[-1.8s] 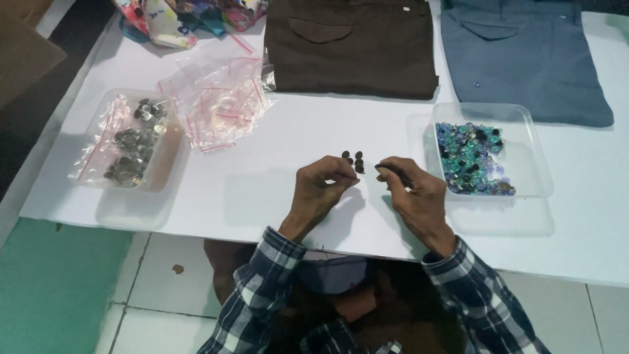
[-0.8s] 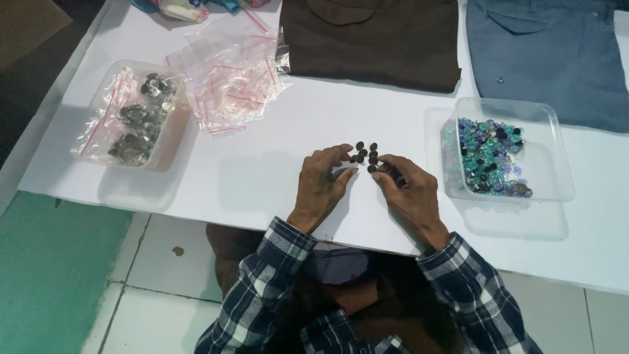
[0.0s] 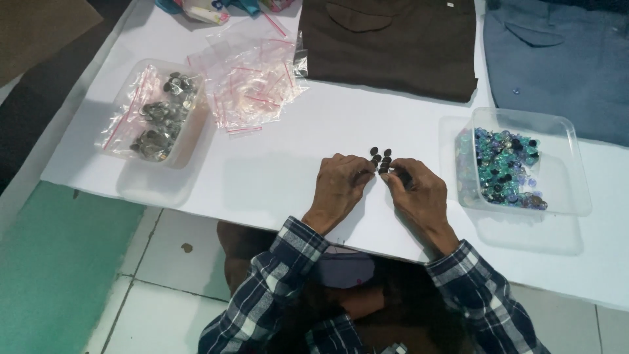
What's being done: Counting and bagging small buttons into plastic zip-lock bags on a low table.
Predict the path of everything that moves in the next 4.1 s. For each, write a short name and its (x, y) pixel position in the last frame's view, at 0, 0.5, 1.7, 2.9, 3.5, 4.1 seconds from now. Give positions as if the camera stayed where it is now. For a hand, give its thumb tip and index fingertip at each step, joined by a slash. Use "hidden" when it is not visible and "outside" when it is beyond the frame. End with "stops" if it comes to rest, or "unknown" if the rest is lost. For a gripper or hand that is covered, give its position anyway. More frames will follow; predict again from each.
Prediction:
small clear zip-lock bag: hidden hidden (279, 61) (381, 62) (407, 69) (411, 87)
dark round button: (382, 171) hidden hidden (384, 155) hidden hidden
left hand: (369, 175)/(374, 172) (342, 148)/(347, 138) (273, 83)/(280, 81) (380, 72)/(374, 63) (420, 97)/(417, 81) (405, 117)/(409, 86)
right hand: (387, 173)/(394, 165) (372, 164)/(374, 159) (296, 86)/(289, 72) (398, 78)/(395, 68) (418, 100)/(411, 93) (435, 106)/(434, 90)

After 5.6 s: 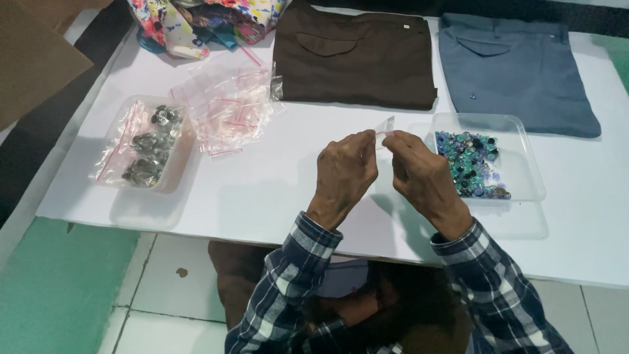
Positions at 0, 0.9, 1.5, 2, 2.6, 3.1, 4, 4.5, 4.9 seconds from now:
small clear zip-lock bag: (383, 131) (382, 173) (382, 198) (364, 196) (337, 178) (341, 178) (342, 173) stops
dark round button: hidden hidden hidden hidden (359, 168) (365, 168) (356, 153) (355, 159) (358, 154)
left hand: (368, 143)/(374, 137) (374, 170)/(395, 157) (369, 198)/(378, 193) (355, 194)/(355, 197) (333, 181)/(336, 173) (337, 172)/(341, 168) (337, 160)/(344, 159) (341, 158)/(347, 160) (345, 160)/(351, 161)
right hand: (399, 148)/(384, 142) (393, 181)/(391, 173) (399, 203)/(395, 199) (379, 195)/(368, 188) (367, 171)/(359, 166) (371, 171)/(369, 166) (365, 158)/(361, 151) stops

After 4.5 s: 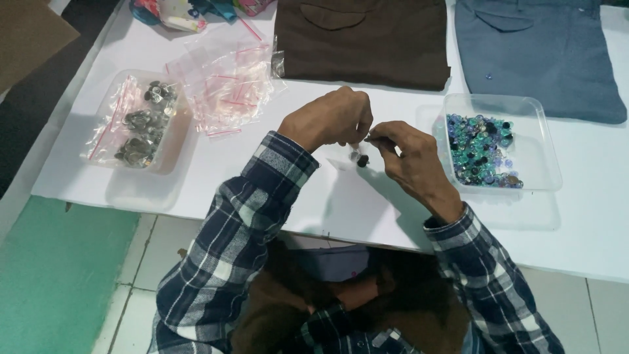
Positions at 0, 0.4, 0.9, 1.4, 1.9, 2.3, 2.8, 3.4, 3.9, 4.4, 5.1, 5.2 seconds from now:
small clear zip-lock bag: (355, 150) (354, 152) (355, 153) (359, 150) (362, 151) (360, 150) (342, 152) (339, 148) (345, 153) (350, 159) (338, 151) (339, 152)
dark round button: hidden hidden hidden hidden hidden hidden hidden (367, 155) (373, 135) (369, 140) hidden hidden
left hand: (353, 137)/(359, 139) (358, 140)/(364, 141) (356, 139)/(366, 138) (353, 140)/(363, 135) (357, 139)/(365, 137) (350, 136)/(358, 136) (340, 132)/(344, 132) (338, 135)/(340, 136) (344, 139)/(350, 138) (353, 145)/(361, 142) (333, 136)/(338, 135) (335, 140)/(340, 136)
right hand: (377, 140)/(372, 135) (380, 140)/(373, 133) (381, 139)/(373, 131) (384, 136)/(384, 128) (375, 138)/(374, 129) (374, 133)/(373, 120) (367, 127)/(357, 121) (372, 169)/(370, 159) (376, 139)/(378, 131) (374, 142)/(364, 134) (363, 161)/(367, 151) (364, 162)/(366, 155)

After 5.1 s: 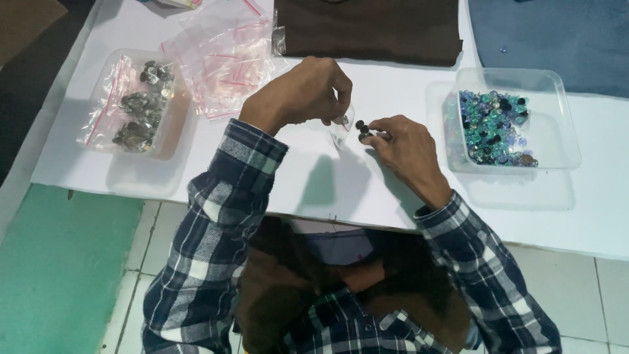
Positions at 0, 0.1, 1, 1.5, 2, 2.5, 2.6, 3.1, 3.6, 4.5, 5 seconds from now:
small clear zip-lock bag: (340, 131) (341, 132) (351, 141) (341, 131) (342, 132) (350, 137) (352, 138) (364, 130) (371, 95) (364, 105) (349, 84)
dark round button: (360, 124) (360, 124) (360, 124) (360, 124) (376, 114) (370, 115) hidden hidden hidden hidden hidden
left hand: (335, 115)/(341, 114) (337, 119)/(342, 115) (357, 123)/(365, 121) (339, 115)/(345, 113) (347, 115)/(351, 112) (358, 123)/(363, 120) (357, 125)/(362, 120) (354, 122)/(364, 116) (372, 103)/(367, 41) (360, 86)/(364, 71) (339, 62)/(339, 55)
right hand: (367, 141)/(372, 130) (368, 142)/(370, 135) (379, 125)/(370, 115) (373, 123)/(367, 109) (380, 124)/(379, 110) (377, 121)/(368, 108) (379, 121)/(371, 106) (389, 108)/(379, 87) (377, 93)/(382, 87) (381, 79)/(377, 82) (366, 91)/(370, 76)

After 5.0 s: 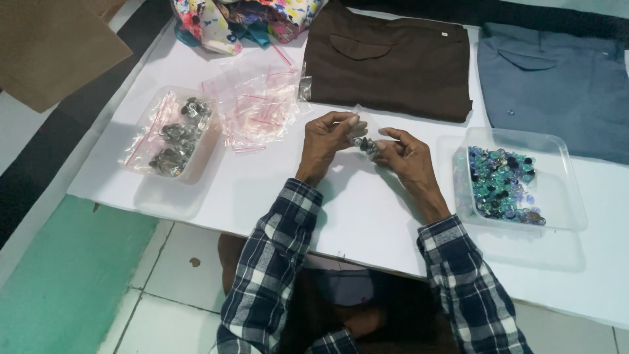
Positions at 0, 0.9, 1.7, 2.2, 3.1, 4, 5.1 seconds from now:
small clear zip-lock bag: (364, 137) (363, 129) (319, 121) (172, 108) (209, 105) hidden hidden
left hand: (356, 118)/(357, 112) (344, 114)/(349, 113) (302, 111)/(302, 98) (155, 97)/(143, 83) (197, 100)/(191, 84) (487, 168)/(488, 168) (511, 163)/(521, 151)
right hand: (378, 144)/(381, 131) (380, 142)/(381, 136) (341, 138)/(341, 136) (199, 107)/(204, 98) (260, 130)/(260, 115) (528, 178)/(518, 167) (538, 183)/(529, 172)

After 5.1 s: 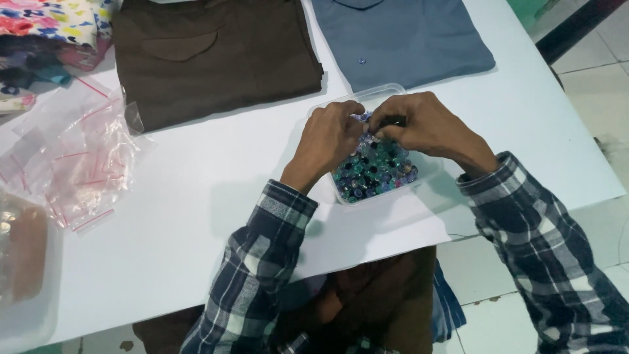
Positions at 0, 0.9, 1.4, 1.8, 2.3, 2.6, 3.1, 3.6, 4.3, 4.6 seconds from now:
left hand: (355, 128)/(360, 111) (354, 128)/(363, 120) (355, 122)/(366, 112) (354, 119)/(362, 108) (354, 116)/(359, 107) (350, 114)/(355, 105) (348, 142)/(349, 136) (357, 138)/(362, 137) (372, 132)/(375, 125) (359, 130)/(360, 124)
right hand: (385, 137)/(375, 129) (411, 158)/(391, 160) (404, 145)/(378, 143) (386, 139)/(377, 138) (381, 155)/(367, 156) (373, 161)/(371, 156) (389, 147)/(372, 140) (389, 142)/(379, 132) (393, 129)/(385, 123) (377, 127)/(369, 119)

